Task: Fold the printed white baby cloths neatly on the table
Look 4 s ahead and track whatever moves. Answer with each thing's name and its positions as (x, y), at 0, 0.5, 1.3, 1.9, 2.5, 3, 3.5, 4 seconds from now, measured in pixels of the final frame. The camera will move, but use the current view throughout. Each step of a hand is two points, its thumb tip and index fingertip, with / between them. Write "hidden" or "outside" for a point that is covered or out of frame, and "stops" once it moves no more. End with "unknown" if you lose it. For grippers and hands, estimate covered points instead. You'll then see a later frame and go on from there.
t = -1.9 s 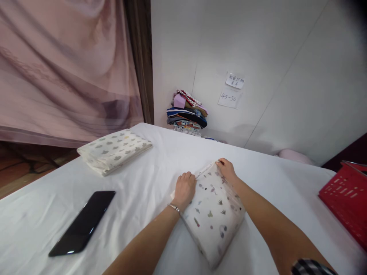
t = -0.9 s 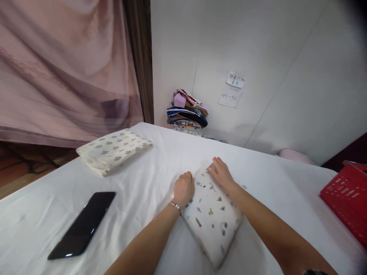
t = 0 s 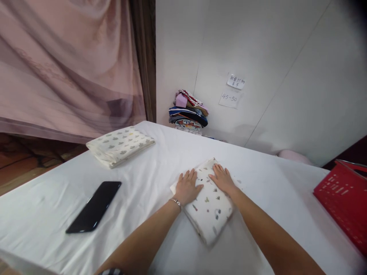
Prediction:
white baby cloth with small colorful prints: (206, 200) (208, 199) (208, 200) (208, 202) (208, 196) (210, 197) (226, 211) (223, 216)
left hand: (202, 185)/(198, 173) (202, 185)/(198, 173) (202, 185)/(198, 173) (202, 185)/(197, 172) (202, 184)/(198, 172) (189, 175)/(187, 178) (202, 219)/(196, 210) (201, 214)/(196, 199)
right hand: (209, 173)/(212, 164) (219, 174)/(221, 165) (204, 166)/(206, 158) (198, 165)/(199, 161) (223, 179)/(223, 172) (240, 208)/(238, 201) (249, 209)/(249, 199) (220, 186)/(220, 173)

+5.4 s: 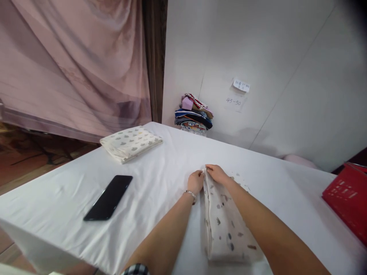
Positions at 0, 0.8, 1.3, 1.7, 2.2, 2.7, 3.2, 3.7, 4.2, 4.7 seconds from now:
left hand: (202, 174)/(204, 172) (202, 174)/(204, 171) (205, 173)/(203, 171) (203, 172)/(203, 171) (203, 171)/(201, 170) (221, 186)/(216, 175) (218, 184)/(214, 173) (229, 208)/(221, 191) (226, 207)/(217, 189) (223, 206)/(213, 187)
right hand: (209, 169)/(204, 165) (207, 170)/(203, 170) (207, 169)/(204, 164) (204, 178)/(204, 171) (188, 208)/(194, 188) (185, 222)/(182, 204) (225, 218)/(226, 201) (224, 225)/(225, 205) (243, 224)/(244, 207) (236, 200)/(240, 191)

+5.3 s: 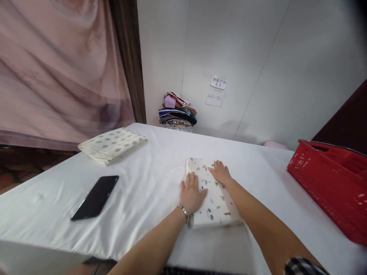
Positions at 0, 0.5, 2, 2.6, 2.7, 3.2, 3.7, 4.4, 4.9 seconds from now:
white baby cloth with small colorful prints: (211, 192) (210, 193) (215, 192) (212, 192) (209, 192) (194, 188) (194, 189) (198, 184) (200, 183)
left hand: (205, 190)/(197, 176) (206, 190)/(197, 175) (196, 181)/(189, 179) (195, 179)/(184, 177) (193, 179)/(182, 176) (181, 167)/(176, 163) (177, 168)/(172, 173) (177, 166)/(173, 165) (181, 183)/(182, 174)
right hand: (210, 168)/(214, 162) (188, 167)/(188, 160) (236, 193)/(228, 192) (234, 194)/(225, 196) (233, 195)/(224, 198) (215, 197)/(208, 199) (221, 172)/(219, 173) unknown

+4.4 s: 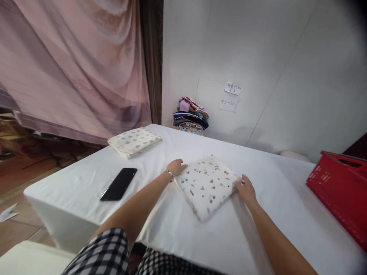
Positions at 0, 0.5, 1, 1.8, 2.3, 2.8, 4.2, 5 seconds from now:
left hand: (188, 165)/(184, 164) (191, 181)/(192, 174) (171, 170)/(172, 172) (174, 171)/(174, 174) (194, 177)/(195, 170) (197, 177)/(194, 168) (196, 174)/(195, 166) unknown

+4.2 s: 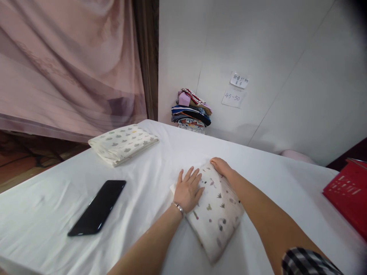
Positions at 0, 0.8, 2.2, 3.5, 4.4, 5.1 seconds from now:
white baby cloth with small colorful prints: (212, 208) (211, 206) (210, 197) (218, 199) (236, 231) (224, 224)
right hand: (212, 161)/(210, 163) (206, 167)/(208, 159) (230, 179)/(230, 172) (223, 221)/(220, 212) (272, 263)/(264, 238) (233, 196)/(235, 186)

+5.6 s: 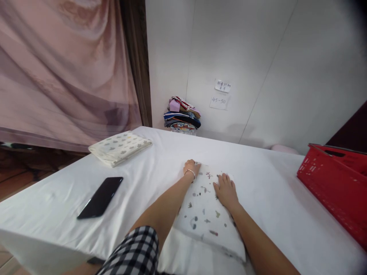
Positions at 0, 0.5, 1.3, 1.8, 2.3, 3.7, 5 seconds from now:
white baby cloth with small colorful prints: (208, 209) (208, 209) (209, 208) (209, 210) (210, 205) (223, 193) (217, 193)
left hand: (199, 164)/(195, 163) (197, 163)/(193, 164) (212, 171)/(210, 163) (211, 174)/(202, 165) (199, 176)/(193, 168) (199, 181)/(195, 174) (199, 184)/(198, 183)
right hand: (215, 184)/(218, 176) (215, 180)/(218, 173) (209, 179)/(211, 170) (215, 181)/(219, 172) (232, 193)/(238, 186) (199, 201)/(200, 186) (196, 167)/(195, 162)

